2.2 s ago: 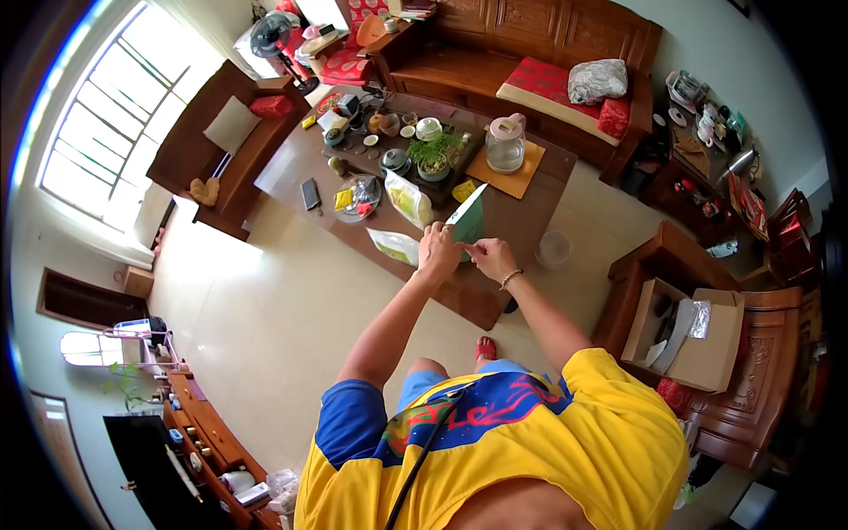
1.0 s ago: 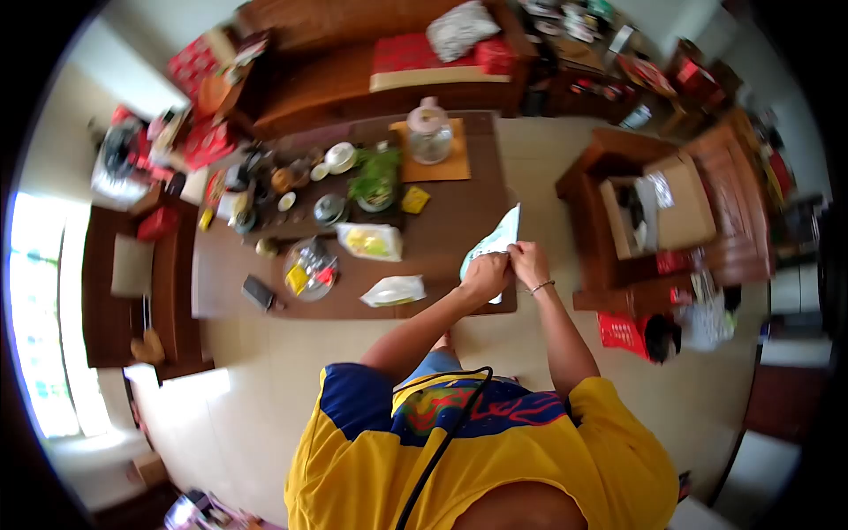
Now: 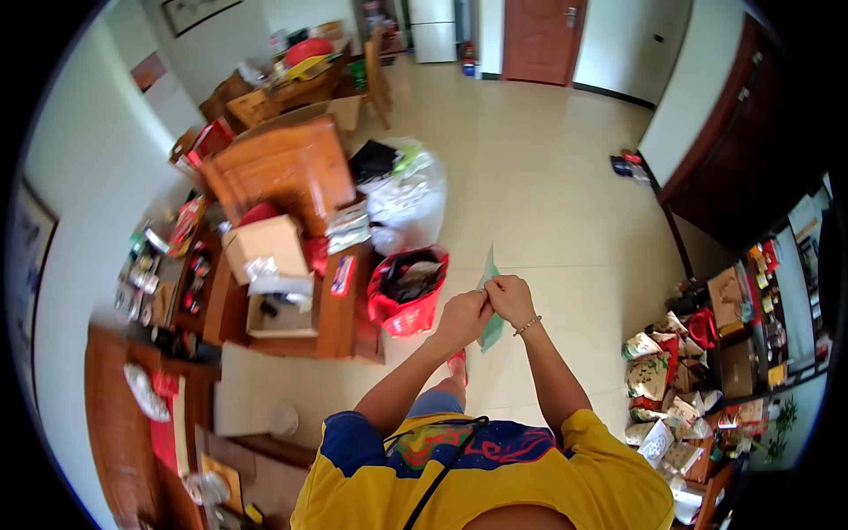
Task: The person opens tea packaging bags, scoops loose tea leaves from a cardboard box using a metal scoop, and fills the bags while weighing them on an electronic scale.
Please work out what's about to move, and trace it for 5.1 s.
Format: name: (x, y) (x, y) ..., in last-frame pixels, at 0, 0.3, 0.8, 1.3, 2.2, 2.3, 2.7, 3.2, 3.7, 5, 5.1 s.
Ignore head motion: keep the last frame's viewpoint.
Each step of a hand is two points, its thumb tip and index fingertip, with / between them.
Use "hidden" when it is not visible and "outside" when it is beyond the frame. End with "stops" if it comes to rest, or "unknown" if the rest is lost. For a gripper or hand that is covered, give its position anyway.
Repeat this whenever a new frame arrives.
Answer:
pale green tea pouch: (490, 307) (525, 214) (535, 121) (490, 66) (405, 29) (392, 29) (353, 28) (317, 30) (302, 37) stops
left hand: (491, 304)/(487, 302) (538, 208)/(530, 211) (540, 109)/(534, 113) (491, 53)/(487, 56) (402, 23)/(401, 25) (388, 22)/(386, 24) (349, 20)/(348, 22) (312, 22)/(310, 25) (296, 32)/(295, 35) stops
right hand: (490, 281)/(491, 289) (535, 196)/(534, 208) (537, 107)/(537, 115) (488, 54)/(491, 60) (397, 24)/(400, 27) (382, 24)/(385, 27) (344, 21)/(348, 22) (306, 24)/(310, 24) (290, 33)/(294, 34) stops

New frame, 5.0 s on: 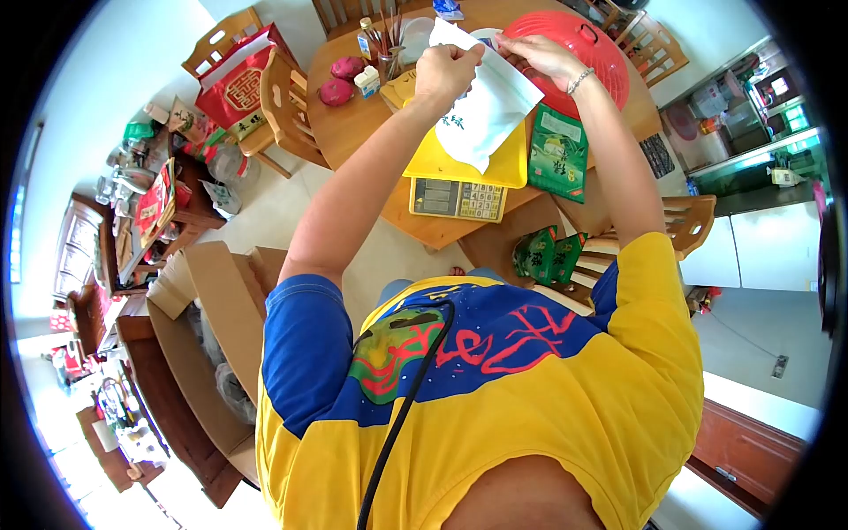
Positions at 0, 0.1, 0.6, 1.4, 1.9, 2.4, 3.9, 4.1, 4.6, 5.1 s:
left hand: (486, 49)/(476, 69) (487, 48)/(475, 70) (493, 46)/(487, 66) (485, 57)/(485, 76) (477, 64)/(481, 82) (474, 67)/(479, 79) (444, 68)/(435, 86) (431, 70)/(422, 87) (431, 54)/(423, 53) (444, 42)/(424, 48)
right hand: (495, 39)/(493, 58) (495, 42)/(491, 58) (497, 51)/(480, 66) (496, 64)/(497, 75) (490, 67)/(496, 69) (489, 67)/(483, 69) (524, 59)/(535, 63) (530, 57)/(541, 64) (527, 50)/(529, 49) (525, 34)/(535, 33)

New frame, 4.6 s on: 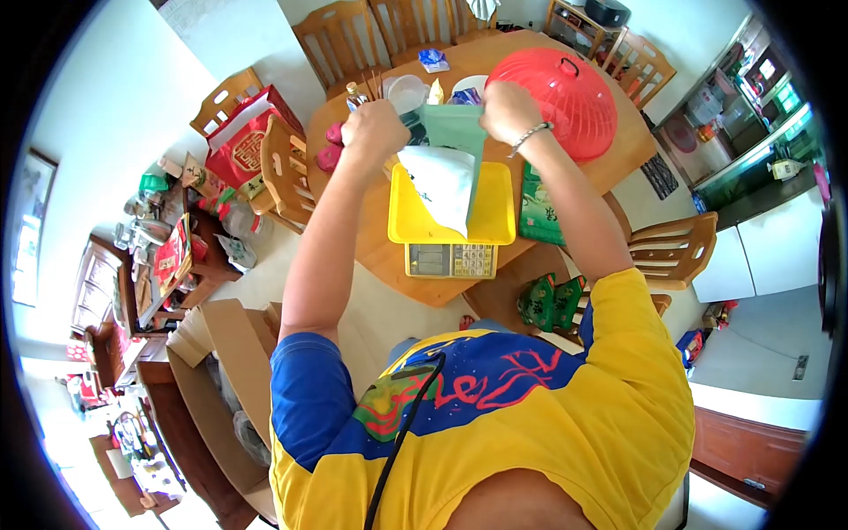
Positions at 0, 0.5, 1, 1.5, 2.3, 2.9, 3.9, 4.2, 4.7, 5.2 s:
metal scoop: hidden hidden hidden (242, 464) (252, 444) (231, 443) (249, 447) (249, 447) (229, 455) (222, 452)
left hand: (395, 135)/(389, 134) (400, 127)/(383, 134) (339, 308)/(337, 310) (258, 429)/(259, 431) (265, 459)/(261, 457) (239, 474)/(231, 472) (236, 475)/(224, 473) (235, 476)/(224, 474) (241, 479)/(229, 478) (242, 475)/(230, 475)
right hand: (489, 113)/(491, 111) (474, 104)/(487, 99) (405, 267)/(421, 277) (254, 426)/(257, 424) (261, 431)/(260, 427) (238, 430)/(234, 429) (251, 433)/(251, 436) (251, 433)/(249, 436) (231, 432)/(227, 435) (225, 426)/(220, 429)

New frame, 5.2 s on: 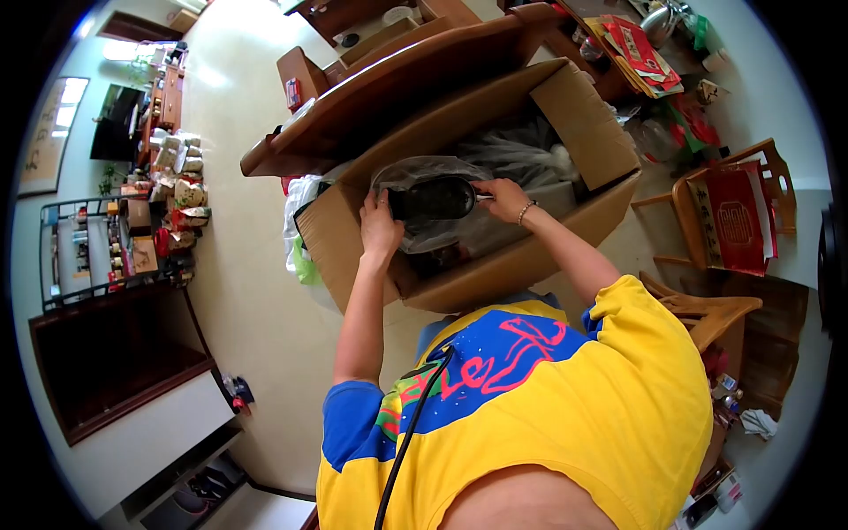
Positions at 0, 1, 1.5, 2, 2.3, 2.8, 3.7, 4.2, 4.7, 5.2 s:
metal scoop: (437, 200) (514, 279) (643, 459) outside stops
left hand: (393, 223)/(383, 191) (466, 191)/(490, 198) (684, 373)/(685, 371) outside outside outside outside outside stops
right hand: (482, 204)/(471, 184) (541, 316)/(545, 295) (615, 482)/(635, 478) outside outside outside stops

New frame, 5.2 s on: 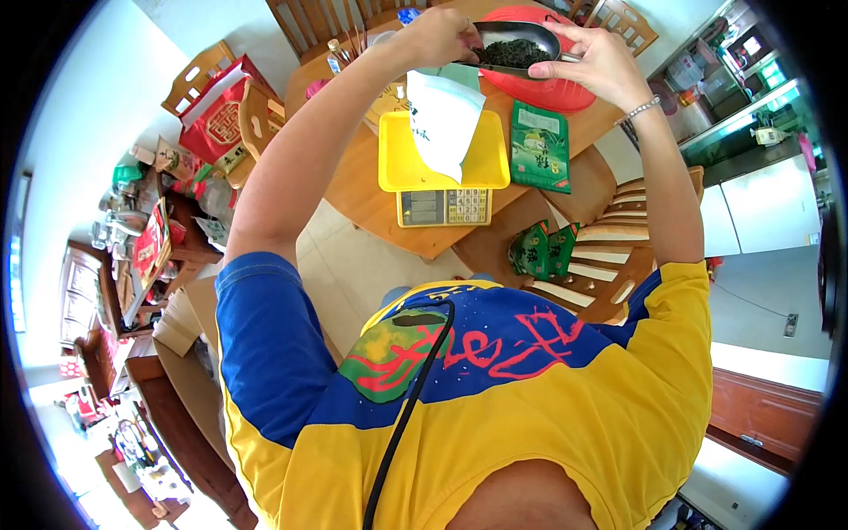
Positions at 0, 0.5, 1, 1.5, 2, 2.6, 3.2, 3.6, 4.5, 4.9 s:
metal scoop: (511, 48) (512, 50) (519, 49) (516, 55) (519, 50) (525, 54) (524, 50) (521, 49) (526, 39) (526, 39)
left hand: (470, 51)/(476, 44) (447, 52)/(449, 39) (474, 34)/(477, 25) (453, 44)/(447, 45) (487, 59)/(490, 46) (448, 35)/(446, 31) (472, 28)/(471, 23) (470, 38)/(467, 21) (440, 41)/(444, 31) (458, 16)/(456, 14)
right hand: (538, 73)/(546, 25) (548, 78)/(558, 35) (550, 72)/(552, 29) (549, 79)/(554, 33) (545, 77)/(550, 30) (559, 79)/(563, 36) (561, 78)/(562, 39) (559, 77)/(553, 32) (558, 65)/(557, 23) (563, 67)/(567, 28)

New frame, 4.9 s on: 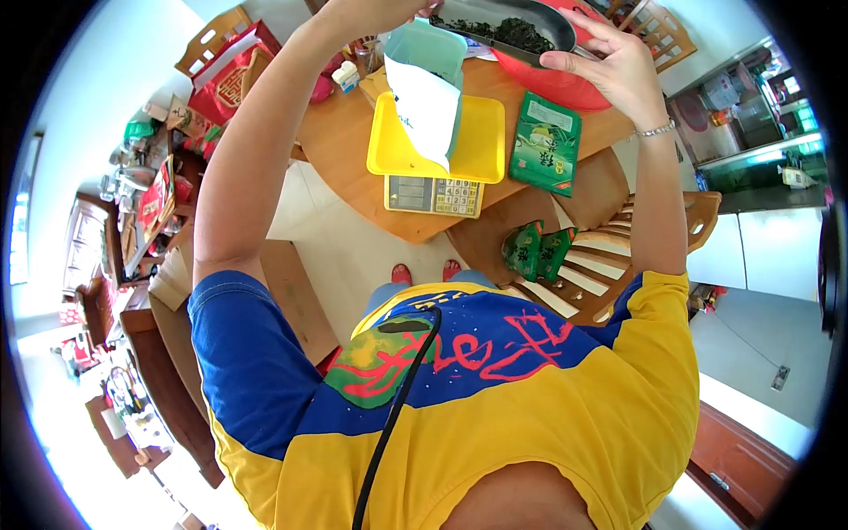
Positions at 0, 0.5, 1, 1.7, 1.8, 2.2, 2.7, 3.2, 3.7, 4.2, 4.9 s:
metal scoop: (507, 28) (499, 28) (520, 16) (512, 26) (514, 28) (499, 28) (311, 137) (229, 330) (214, 380) (224, 380) hidden
left hand: (430, 0)/outside (465, 37)/(469, 16) (481, 25)/(488, 14) (422, 25)/(425, 16) (413, 30)/(416, 28) (422, 1)/(422, 5) (245, 131)/(255, 121) (212, 339)/(215, 333) (214, 394)/(213, 389) (239, 390)/(239, 386) (204, 308)/(204, 302)
right hand: (547, 62)/(564, 17) (523, 65)/(530, 10) (539, 51)/(555, 4) (550, 61)/(561, 12) (551, 61)/(561, 17) (536, 59)/(547, 7) (361, 186)/(365, 88) (257, 327)/(242, 304) (217, 370)/(217, 366) (230, 374)/(232, 371) (263, 322)/(265, 320)

